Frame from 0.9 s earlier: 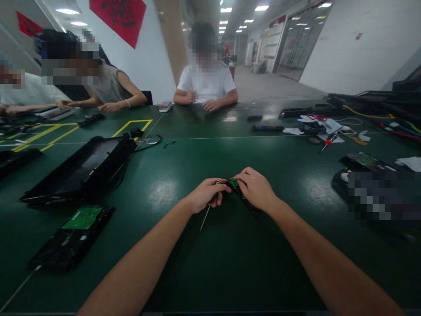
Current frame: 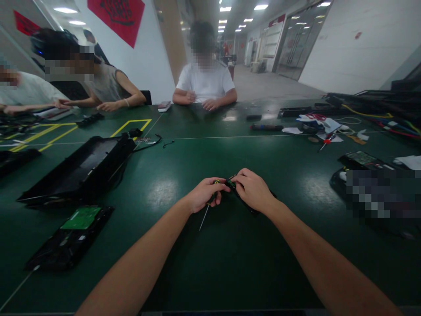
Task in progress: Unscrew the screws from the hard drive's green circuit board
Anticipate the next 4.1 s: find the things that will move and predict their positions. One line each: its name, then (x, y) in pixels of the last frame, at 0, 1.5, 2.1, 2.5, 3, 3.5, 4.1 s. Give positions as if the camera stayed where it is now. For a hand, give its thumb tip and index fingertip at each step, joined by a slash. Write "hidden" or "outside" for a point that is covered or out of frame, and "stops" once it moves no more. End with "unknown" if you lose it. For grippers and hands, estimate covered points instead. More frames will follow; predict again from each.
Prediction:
right hand: (237, 181)/(231, 182) (232, 179)/(232, 182) (261, 168)/(262, 178) (257, 170)/(260, 181) (260, 169)/(259, 178) (260, 173)/(259, 182) (242, 201)/(246, 179)

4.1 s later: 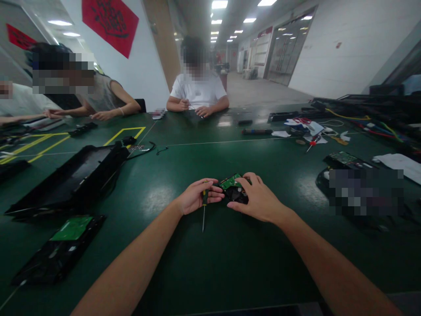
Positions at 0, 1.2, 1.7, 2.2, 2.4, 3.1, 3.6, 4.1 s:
yellow and black screwdriver: (205, 201) (211, 191) (209, 191) (206, 182) (205, 182) (203, 181) (201, 173) (204, 171)
left hand: (214, 182)/(218, 181) (213, 184)/(213, 174) (211, 182)/(208, 173) (202, 175)/(201, 177) (201, 174)/(201, 177) (205, 178)/(198, 175) (207, 172)/(198, 170) (212, 171)/(202, 167)
right hand: (230, 203)/(235, 182) (235, 195)/(234, 178) stops

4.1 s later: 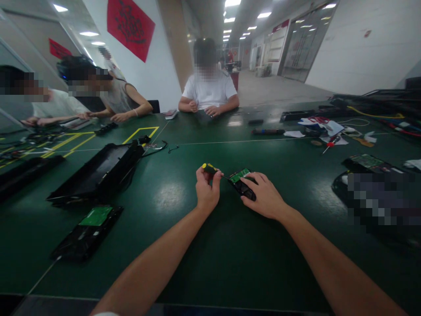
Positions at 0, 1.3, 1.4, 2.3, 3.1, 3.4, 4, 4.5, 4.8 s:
yellow and black screwdriver: (212, 170) (214, 169) (213, 169) (216, 169) (218, 169) (219, 167) (222, 167) stops
left hand: (220, 171)/(210, 167) (221, 172)/(213, 166) (220, 172)/(212, 166) (223, 173)/(214, 164) (226, 174)/(214, 159) (226, 174)/(212, 156) (228, 173)/(216, 155) stops

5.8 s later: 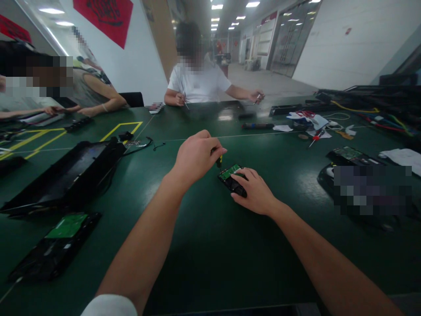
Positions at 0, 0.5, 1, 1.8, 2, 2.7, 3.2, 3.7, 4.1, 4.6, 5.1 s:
left hand: (224, 149)/(221, 152) (224, 156)/(222, 154) (219, 143)/(223, 143) (226, 142)/(221, 146) (229, 144)/(225, 149) (224, 144)/(226, 146) (222, 143)/(225, 149) (223, 145)/(228, 145) (217, 141)/(223, 147) (220, 144)/(226, 149) (228, 144)/(228, 153)

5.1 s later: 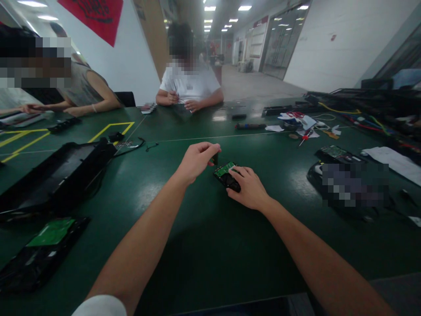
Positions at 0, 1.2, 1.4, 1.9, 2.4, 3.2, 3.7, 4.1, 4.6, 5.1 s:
left hand: (221, 144)/(221, 152) (216, 145)/(215, 148) (216, 145)/(217, 150) (212, 141)/(213, 146) (218, 147)/(222, 152) (215, 143)/(216, 148) (220, 145)/(222, 152) (220, 143)/(219, 150) (220, 145)/(222, 150) (216, 141)/(217, 148)

